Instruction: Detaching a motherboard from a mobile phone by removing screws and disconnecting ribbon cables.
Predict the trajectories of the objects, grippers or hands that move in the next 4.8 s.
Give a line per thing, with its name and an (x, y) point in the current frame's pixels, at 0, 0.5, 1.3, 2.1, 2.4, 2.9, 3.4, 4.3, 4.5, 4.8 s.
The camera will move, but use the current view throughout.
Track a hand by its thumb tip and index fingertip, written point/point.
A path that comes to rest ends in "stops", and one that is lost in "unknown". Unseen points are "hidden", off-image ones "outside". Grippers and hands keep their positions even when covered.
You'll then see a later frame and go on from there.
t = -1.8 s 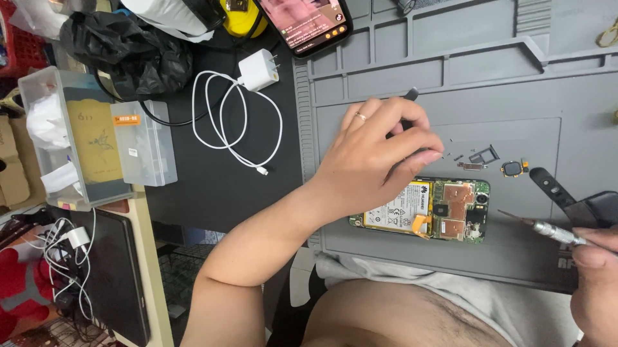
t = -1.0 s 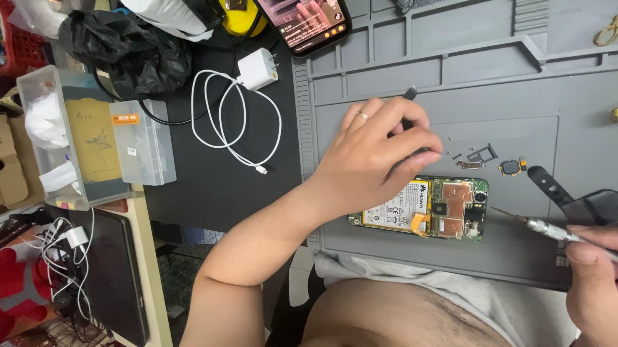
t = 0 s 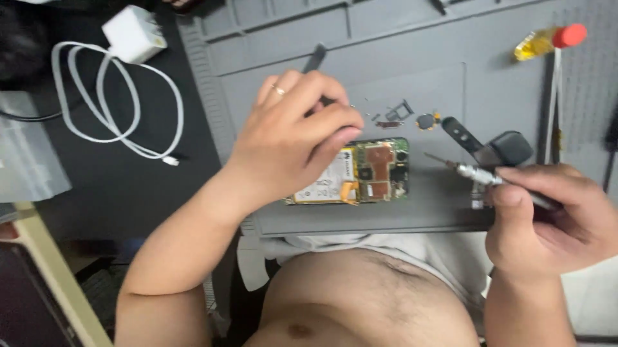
opened Huawei phone: (346, 173) (346, 173) (346, 173) (346, 173) (346, 173) (346, 173) (346, 173) (346, 179) (369, 159) (372, 144)
silver screwdriver with purple cap: (494, 180) (496, 214) (466, 206) (494, 246) (415, 219) (404, 197) (410, 195) (475, 89) (463, 89) (463, 89)
left hand: (353, 123)/(352, 130) (354, 135)/(357, 140) (387, 182)/(380, 179) (390, 182)/(380, 150) (308, 106)/(318, 120) (350, 150)/(318, 136) (351, 198)/(351, 133) (332, 188)/(324, 170) (335, 174)/(338, 149) (332, 159)/(343, 129)
right hand: (505, 181)/(512, 176) (488, 215)/(494, 205) (440, 186)/(443, 187) (469, 223)/(453, 223) (406, 197)/(407, 191) (401, 190)/(408, 185) (401, 191)/(404, 180) (512, 117)/(476, 85) (491, 134)/(497, 90) (390, 138)/(425, 59)

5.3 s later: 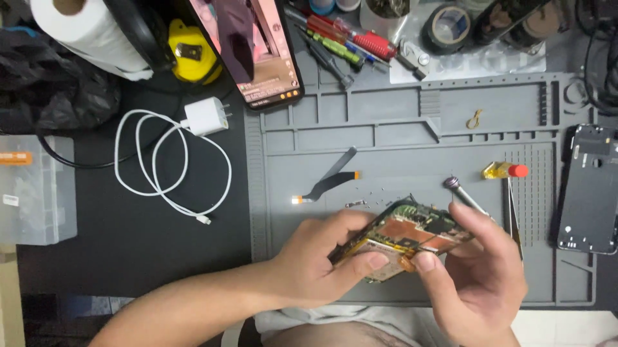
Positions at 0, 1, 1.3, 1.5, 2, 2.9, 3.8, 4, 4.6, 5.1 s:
opened Huawei phone: (404, 241) (399, 243) (388, 243) (380, 223) (350, 179) (292, 149) (371, 211) (377, 215) (386, 232) (407, 266)
black ribbon cable with orange ends: (325, 184) (325, 184) (325, 184) (325, 184) (325, 184) (325, 184) (390, 247) (374, 246) (371, 259) (383, 294)
left hand: (376, 256)/(376, 228) (376, 243)/(387, 218) (369, 224)/(381, 198) (368, 224)/(367, 184) (340, 194)/(346, 169) (286, 156)/(290, 125) (344, 225)/(337, 158) (359, 239)/(336, 164) (355, 245)/(358, 180) (375, 288)/(390, 208)
right hand: (424, 257)/(459, 211) (412, 247)/(441, 197) (446, 240)/(454, 180) (429, 249)/(446, 185) (407, 259)/(397, 227) (373, 203)/(366, 186) (386, 267)/(404, 245) (373, 269)/(392, 243) (385, 277)/(406, 271) (393, 267)/(449, 208)

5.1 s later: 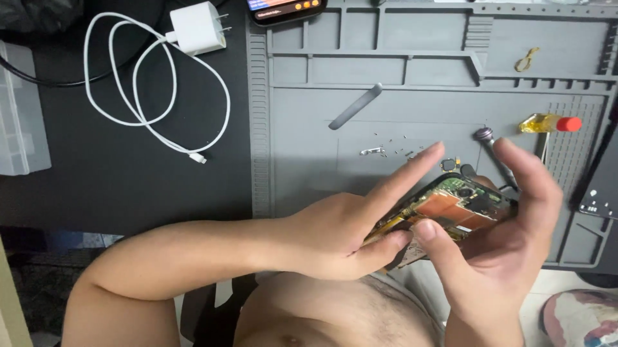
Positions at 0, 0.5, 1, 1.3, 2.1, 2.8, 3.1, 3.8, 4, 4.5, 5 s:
opened Huawei phone: (435, 220) (434, 227) (433, 230) (430, 231) (431, 233) (430, 230) (430, 235) (432, 235) (429, 234) (431, 231) (429, 227)
black ribbon cable with orange ends: (402, 247) (397, 249) (397, 252) (393, 253) (390, 256) (393, 250) (389, 260) stops
left hand: (399, 242)/(431, 151) (393, 247)/(432, 159) (390, 245)/(441, 169) (395, 246)/(440, 169) (392, 254)/(443, 167) (402, 253)/(442, 171) (395, 259)/(445, 172) (392, 255)/(447, 173) (398, 252)/(445, 174) (387, 246)/(442, 171) (397, 249)/(444, 165)
right hand: (425, 219)/(506, 155) (409, 229)/(492, 170) (407, 235)/(485, 176) (404, 232)/(481, 175) (415, 238)/(485, 182) (407, 230)/(479, 181) (423, 236)/(485, 185) (415, 233)/(478, 185) (409, 233)/(476, 183) (400, 224)/(466, 179) (403, 225)/(458, 186)

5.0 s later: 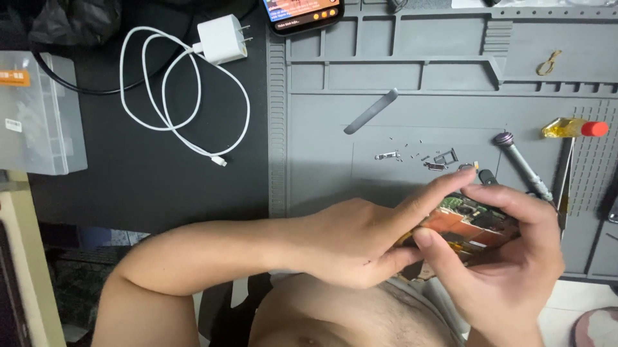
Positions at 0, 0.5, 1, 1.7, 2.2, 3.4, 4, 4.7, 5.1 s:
opened Huawei phone: (452, 235) (452, 245) (451, 251) (452, 253) (444, 237) (445, 237) (443, 233) (425, 197) (405, 196)
black ribbon cable with orange ends: (412, 264) (411, 273) (410, 276) (410, 280) (411, 265) (409, 260) (409, 260) (398, 226) (394, 226)
left hand: (418, 256)/(467, 174) (418, 263)/(469, 179) (407, 272)/(467, 187) (413, 272)/(465, 189) (419, 246)/(465, 168) (405, 235)/(466, 180) (400, 239)/(462, 177) (419, 193)/(432, 103) (410, 209)/(419, 94)
right hand: (424, 233)/(482, 195) (432, 244)/(488, 199) (443, 252)/(491, 208) (429, 248)/(487, 209) (432, 236)/(476, 189) (434, 228)/(473, 185) (429, 225)/(470, 183) (410, 296)/(433, 272) (421, 268)/(430, 264)

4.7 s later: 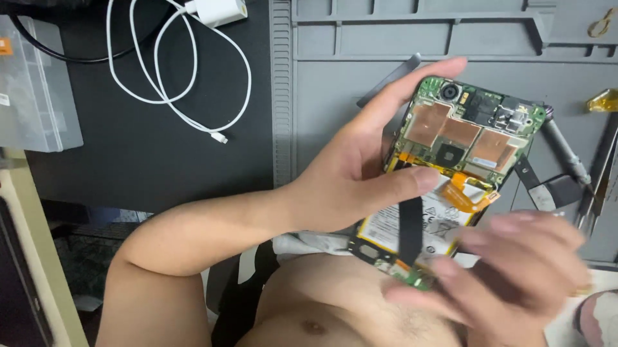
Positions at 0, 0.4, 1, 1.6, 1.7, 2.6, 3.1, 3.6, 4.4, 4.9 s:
opened Huawei phone: (444, 179) (420, 178) (412, 172) (411, 172) (412, 174) (404, 162) (403, 159) (399, 157) (408, 151) (407, 152)
black ribbon cable with orange ends: (410, 212) (405, 213) (398, 205) (399, 207) (399, 207) (400, 193) (399, 190) (398, 183) stops
left hand: (438, 175)/(459, 65) (427, 195)/(442, 54) (419, 187)/(423, 46) (424, 188)/(426, 49) (425, 186)/(428, 51) (420, 173)/(412, 47) (417, 167)/(409, 46) (413, 159)/(402, 47) (415, 181)/(443, 116) (414, 180)/(440, 117)
right hand: (420, 287)/(448, 263) (434, 257)/(445, 254) (418, 260)/(400, 264) (403, 249)/(398, 270) (402, 253)/(399, 272) (409, 257)/(415, 251) (418, 238)/(410, 246) (396, 262)/(443, 251) (390, 255)/(419, 244) (393, 240)/(414, 219)

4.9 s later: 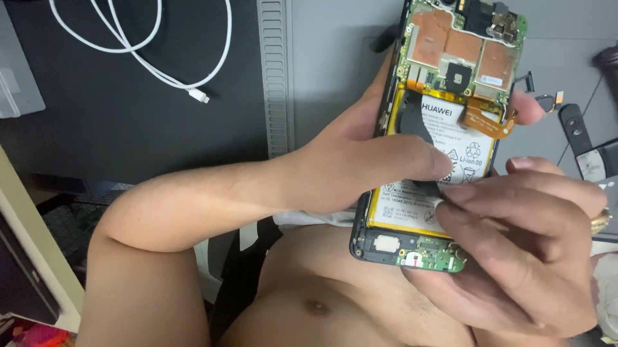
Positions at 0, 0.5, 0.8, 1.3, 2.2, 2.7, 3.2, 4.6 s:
opened Huawei phone: (440, 123) (437, 134) (431, 126) (431, 122) (434, 120) (442, 136) (443, 143) (440, 137)
black ribbon cable with orange ends: (425, 169) (430, 180) (411, 180) (417, 178) (417, 175) (424, 190) (431, 187) (428, 186)
left hand: (452, 165)/(494, 73) (444, 185)/(493, 78) (441, 177)/(478, 69) (450, 167)/(487, 69) (449, 160)/(487, 37) (471, 173)/outside (475, 183)/outside (463, 172)/outside
right hand: (413, 239)/(443, 212) (411, 234)/(453, 214) (409, 248)/(461, 284) (414, 232)/(438, 265) (480, 194)/(480, 218) (432, 255)/(436, 254) (420, 261)/(443, 255) (425, 274)/(452, 259)

